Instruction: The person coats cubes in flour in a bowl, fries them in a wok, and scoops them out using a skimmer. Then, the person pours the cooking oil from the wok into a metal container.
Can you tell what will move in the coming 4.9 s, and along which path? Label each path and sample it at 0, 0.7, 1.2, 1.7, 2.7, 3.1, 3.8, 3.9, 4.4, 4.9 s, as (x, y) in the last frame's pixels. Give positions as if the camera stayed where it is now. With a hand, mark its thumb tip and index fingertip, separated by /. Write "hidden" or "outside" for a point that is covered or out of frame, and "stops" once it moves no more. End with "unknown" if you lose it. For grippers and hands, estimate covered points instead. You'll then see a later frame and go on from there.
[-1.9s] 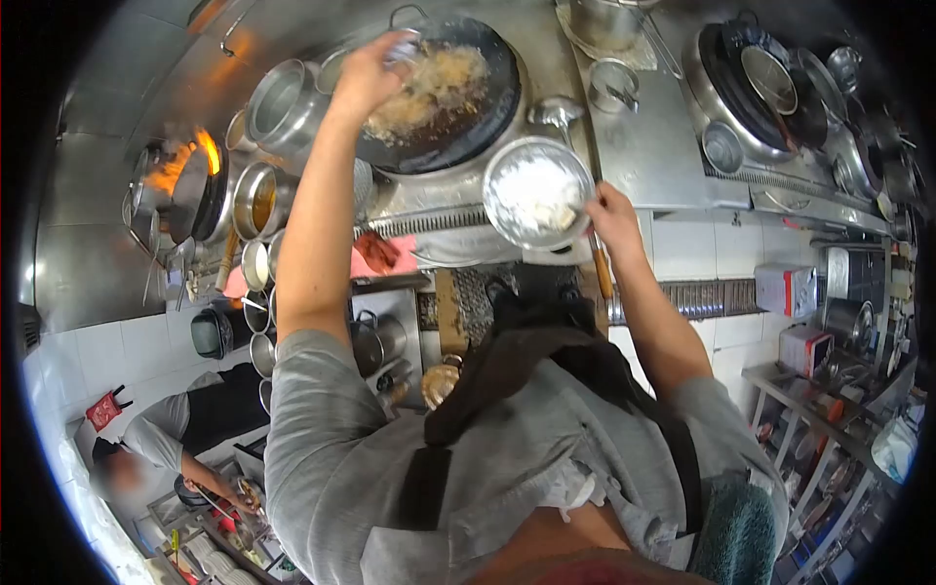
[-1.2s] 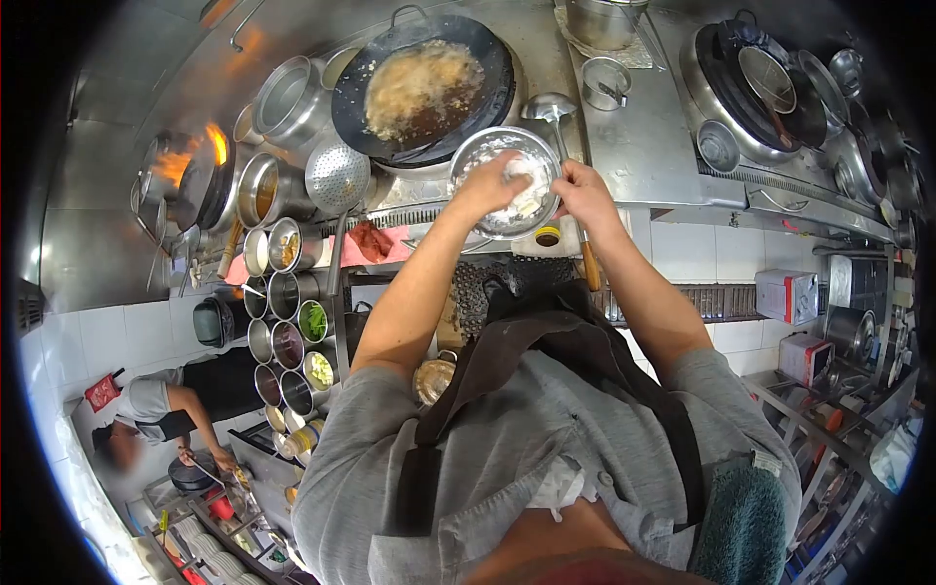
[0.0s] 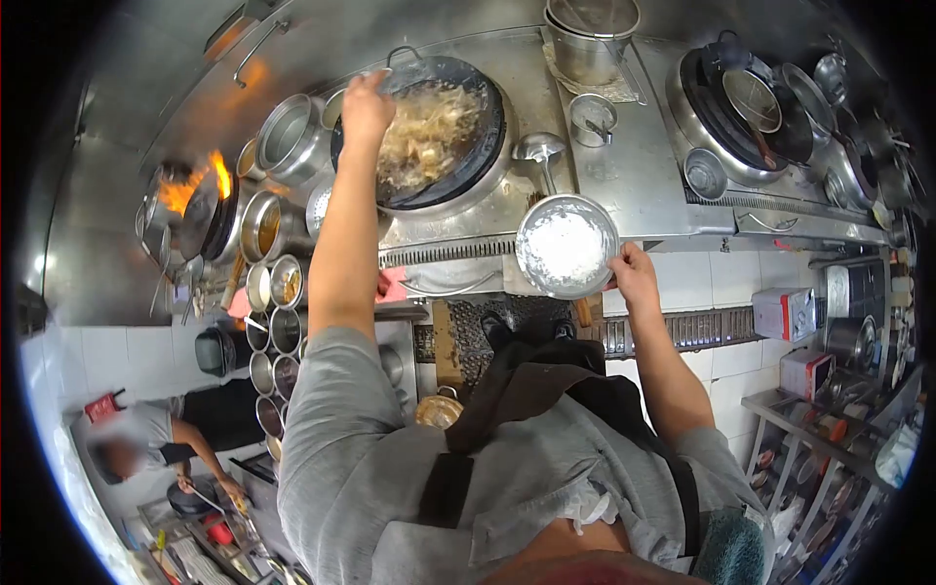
floury metal bowl: (567, 246) (463, 384) (399, 438) (400, 490) outside hidden hidden hidden hidden hidden
wire mesh skimmer with metal handle: (594, 15) (594, 15) (594, 15) (594, 15) (404, 95) (406, 118) (347, 165) (348, 170) (360, 139) (377, 103)
left hand: (385, 95)/(384, 70) (446, 387)/(442, 378) (407, 460)/(401, 460) (427, 488)/(424, 492) (472, 498)/(467, 497) (494, 472)/(495, 470) (460, 467)/(460, 464) (477, 473)/(477, 471) (486, 477)/(488, 475) (476, 475)/(481, 473)
right hand: (608, 261)/(615, 265) (518, 345)/(523, 346) (664, 93)/(654, 105) (545, 70)/(545, 75) (505, 148)/(497, 137) (494, 172)/(490, 171) (482, 194)/(474, 186) (494, 199)/(483, 187) (511, 178)/(500, 165) (470, 146)/(469, 147)

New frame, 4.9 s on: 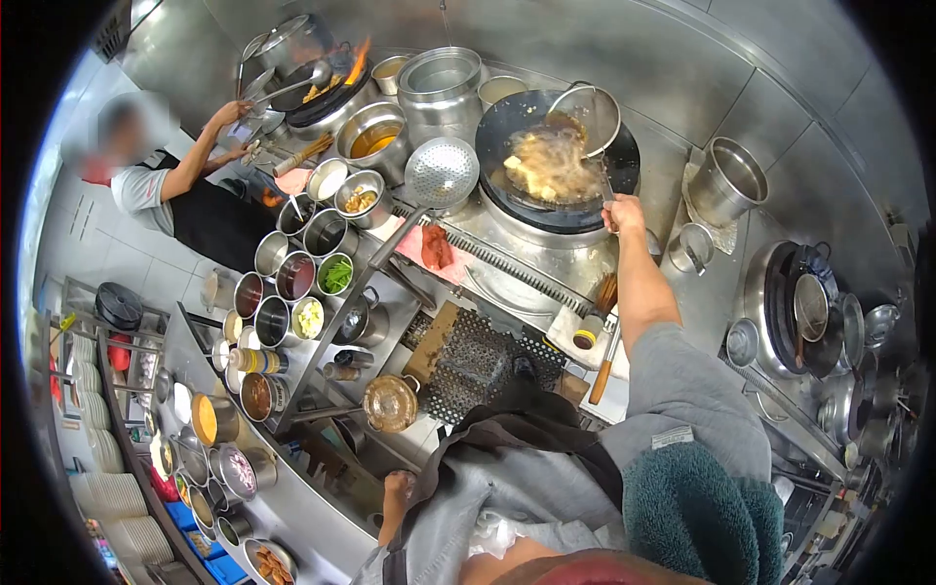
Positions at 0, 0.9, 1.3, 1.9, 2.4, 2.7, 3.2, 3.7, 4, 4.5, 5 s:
wire mesh skimmer with metal handle: (584, 121) (673, 107) (664, 103) (580, 162) (533, 149) (545, 136) (554, 134) (413, 133) (386, 165) (410, 111) (561, 138)
left hand: (404, 471)/(409, 472) (403, 471)/(408, 470) (388, 452)/(391, 451) (413, 472)/(417, 471) (394, 450)/(397, 448) (395, 455)/(397, 452) (387, 420)/(389, 419) (364, 407)/(365, 406) (359, 438)/(362, 437) (357, 425)/(359, 426) (368, 407)/(367, 411)
right hand: (606, 205)/(604, 205) (681, 222)/(689, 205) (680, 214)/(681, 201) (627, 246)/(630, 253) (559, 232)/(559, 238) (561, 222)/(561, 226) (592, 244)/(589, 241) (490, 238)/(488, 236) (463, 246)/(461, 243) (482, 218)/(484, 207) (592, 237)/(592, 239)

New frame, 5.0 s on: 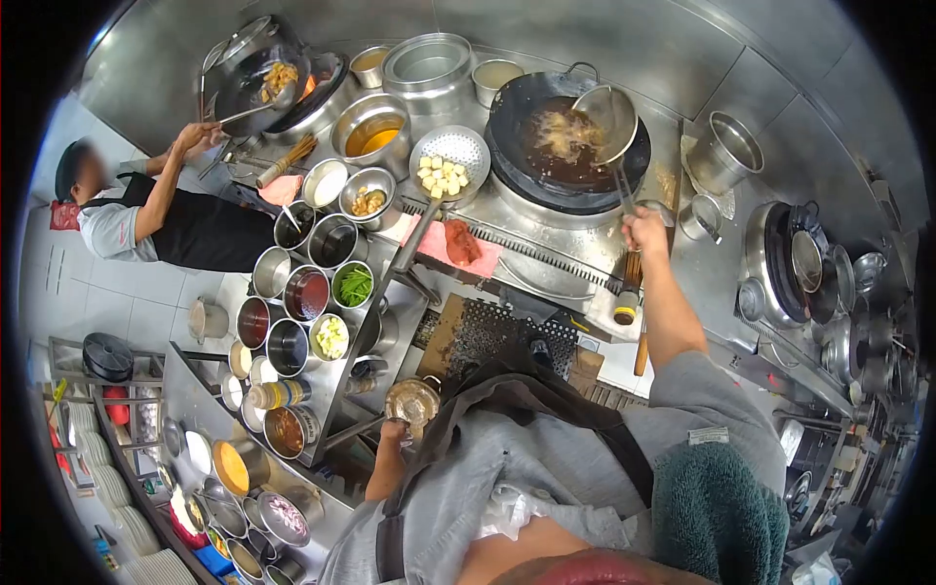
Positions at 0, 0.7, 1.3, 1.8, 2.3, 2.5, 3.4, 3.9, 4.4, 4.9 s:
wire mesh skimmer with metal handle: (603, 124) (542, 124) (454, 121) (635, 115) (561, 133) (551, 115) (654, 126) (619, 102) (572, 142) (653, 54)
left hand: (408, 419)/(407, 423) (414, 418)/(417, 419) (410, 440)/(410, 440) (418, 424)/(419, 426) (424, 418)/(426, 421) (427, 430)/(428, 433) (433, 397)/(435, 404) (421, 363)/(419, 366) (449, 378)/(444, 378) (460, 336)/(457, 339)
right hand: (628, 218)/(628, 220) (592, 231)/(590, 231) (523, 218)/(519, 202) (665, 208)/(666, 203) (607, 213)/(607, 217) (596, 198)/(595, 200) (686, 198)/(688, 193) (687, 210)/(686, 195) (643, 223)/(641, 225) (681, 158)/(678, 155)

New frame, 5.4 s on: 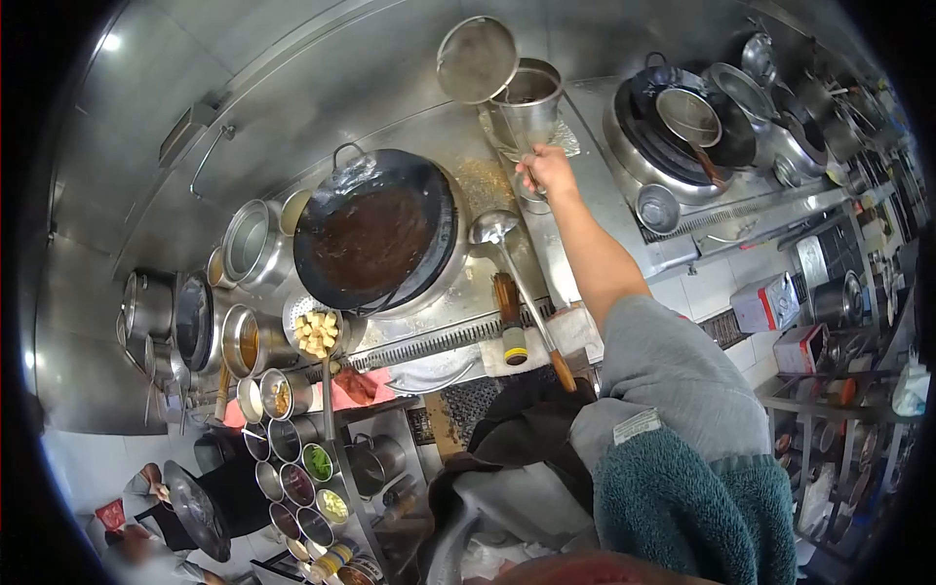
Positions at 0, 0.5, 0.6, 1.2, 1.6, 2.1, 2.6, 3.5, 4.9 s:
wire mesh skimmer with metal handle: (477, 60) (513, 66) stops
left hand: (431, 477)/(434, 477) (491, 488)/(492, 488) (508, 478)/(508, 478) (628, 374)/(624, 377) (655, 350)/(652, 354) (725, 378)/(723, 383) (721, 436)/(716, 437) (630, 530)/(627, 528) (462, 568)/(463, 567)
right hand: (524, 162)/(521, 159) (657, 195)/(650, 206) (688, 236)/(682, 248) (817, 195)/(813, 198) (812, 80)/(812, 82) outside (777, 113)/(774, 118) (380, 333)/(373, 315) (322, 400)/(322, 393)

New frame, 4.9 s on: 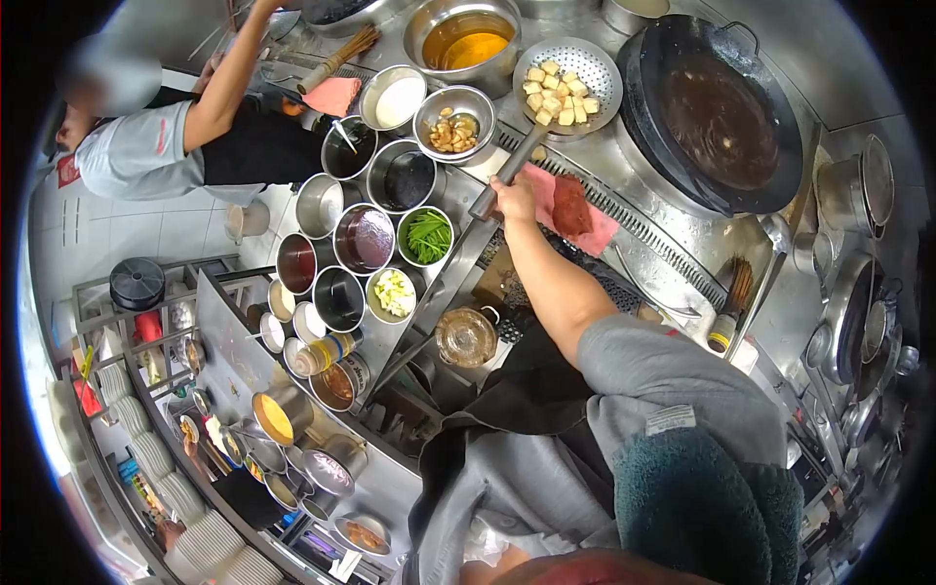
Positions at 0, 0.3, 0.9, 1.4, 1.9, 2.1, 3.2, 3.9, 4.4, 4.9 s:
metal bowl of floured cubes: (416, 562) (416, 562) (416, 562) (416, 562) (416, 562) (415, 564) (700, 340) (802, 318) (791, 297) (796, 304)
left hand: (449, 434)/(447, 432) (457, 405)/(453, 403) (462, 427)/(459, 428) (432, 445)/(426, 438) (425, 567)/(429, 560) (429, 566)/(431, 562) (689, 346)/(710, 317) (814, 324)/(820, 302) (823, 288)/(824, 277) (800, 294)/(804, 273)
right hand: (499, 176)/(505, 169) (546, 161)/(544, 158) (544, 152)/(549, 153) (443, 263)/(461, 264) (410, 410)/(409, 394) (426, 433)/(425, 419) (733, 336)/(733, 332) (807, 340)/(804, 336) (794, 322)/(791, 316) (800, 324)/(797, 320)

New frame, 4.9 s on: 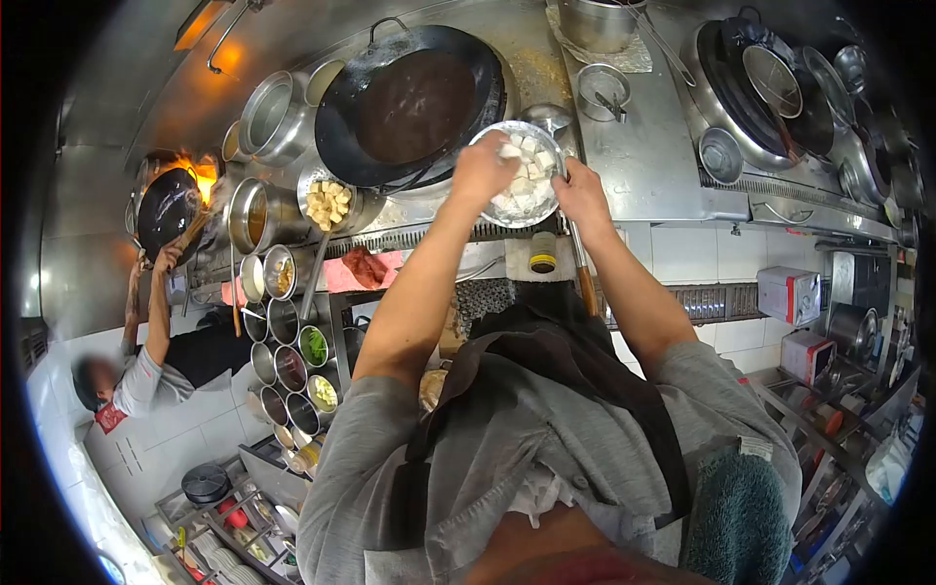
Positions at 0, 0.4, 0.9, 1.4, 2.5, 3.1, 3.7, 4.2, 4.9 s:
metal bowl of floured cubes: (516, 174) (499, 169) (479, 182) (492, 190) (532, 212) (533, 217) (495, 209) (479, 186) (527, 187)
left hand: (516, 161)/(507, 141) (519, 174)/(495, 157) (495, 187)/(480, 171) (376, 162)/(375, 149) (543, 195)/(531, 164) (568, 237)/(568, 192) (527, 203)/(525, 180) (413, 139)/(430, 142) (370, 104)/(354, 86)
right hand: (559, 178)/(563, 176) (538, 176)/(548, 175) (520, 184)/(527, 181) (534, 201)/(536, 194) (581, 221)/(590, 222) (584, 208)/(586, 203) (539, 197)/(545, 192) (524, 181)/(526, 179) (573, 195)/(579, 197)

